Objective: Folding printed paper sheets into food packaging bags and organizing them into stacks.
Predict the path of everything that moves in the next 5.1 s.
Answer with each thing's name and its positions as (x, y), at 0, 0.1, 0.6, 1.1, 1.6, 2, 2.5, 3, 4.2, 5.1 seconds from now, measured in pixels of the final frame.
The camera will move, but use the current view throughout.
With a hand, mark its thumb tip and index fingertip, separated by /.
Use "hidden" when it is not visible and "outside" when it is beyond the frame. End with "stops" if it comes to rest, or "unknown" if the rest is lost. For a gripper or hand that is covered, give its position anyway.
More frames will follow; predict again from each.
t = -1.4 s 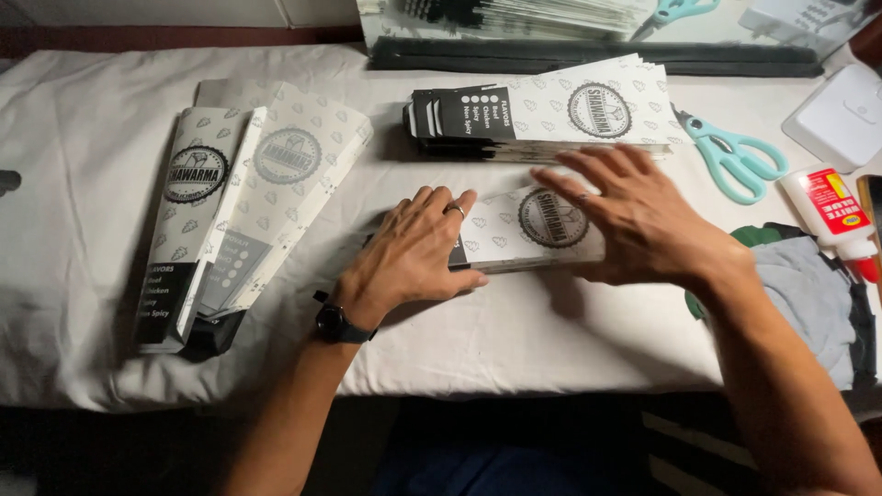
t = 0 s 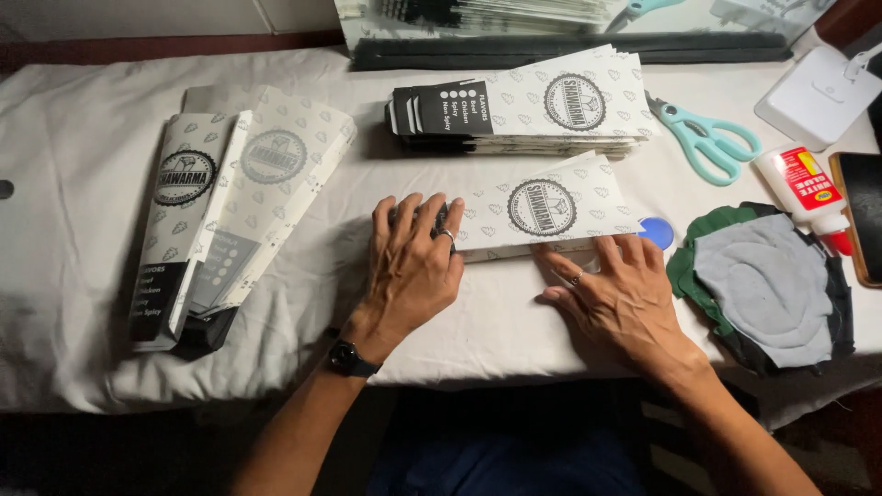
small bunch of folded shawarma paper bags: (513, 214) (511, 213) (514, 217) (507, 224) (498, 225) (496, 230) (536, 114) (510, 93) (523, 90) (517, 96)
left hand: (456, 255)/(456, 213) (450, 255)/(456, 209) (469, 290)/(446, 205) (483, 267)/(480, 213) (454, 256)/(434, 205) (436, 264)/(416, 212) (421, 125)/(430, 94) (506, 103)/(488, 57) (480, 122)/(471, 114) (453, 131)/(480, 93)
right hand: (547, 292)/(555, 260) (548, 292)/(554, 260) (567, 292)/(585, 246) (604, 231)/(602, 212) (523, 230)/(517, 175) (551, 218)/(530, 177) (616, 77)/(605, 60) (513, 106)/(505, 58) (522, 163)/(512, 135) (593, 172)/(595, 133)

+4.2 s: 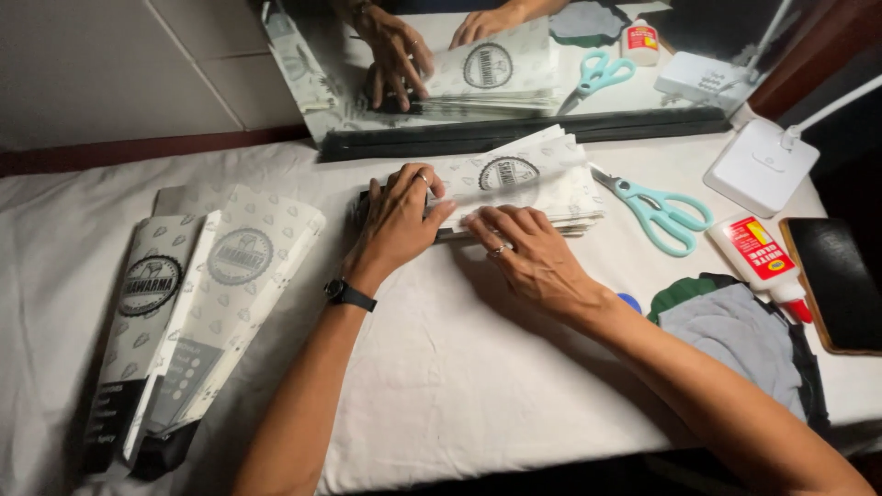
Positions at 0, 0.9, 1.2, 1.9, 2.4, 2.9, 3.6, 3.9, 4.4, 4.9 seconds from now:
small bunch of folded shawarma paper bags: (482, 179) (479, 181) (488, 189) (482, 204) (486, 206) stops
left hand: (446, 206)/(437, 199) (421, 215)/(443, 180) (461, 240)/(442, 218) (445, 222)/(456, 158) (459, 213)/(460, 167) (433, 253)/(458, 171) (430, 255)/(458, 170) (431, 254)/(458, 170) (441, 248)/(457, 168) (433, 256)/(458, 169)
right hand: (485, 250)/(474, 224) (557, 250)/(556, 212) (589, 227)/(591, 205) (550, 261)/(478, 157) (549, 254)/(480, 161) (544, 251)/(484, 163) (542, 255)/(483, 161) stops

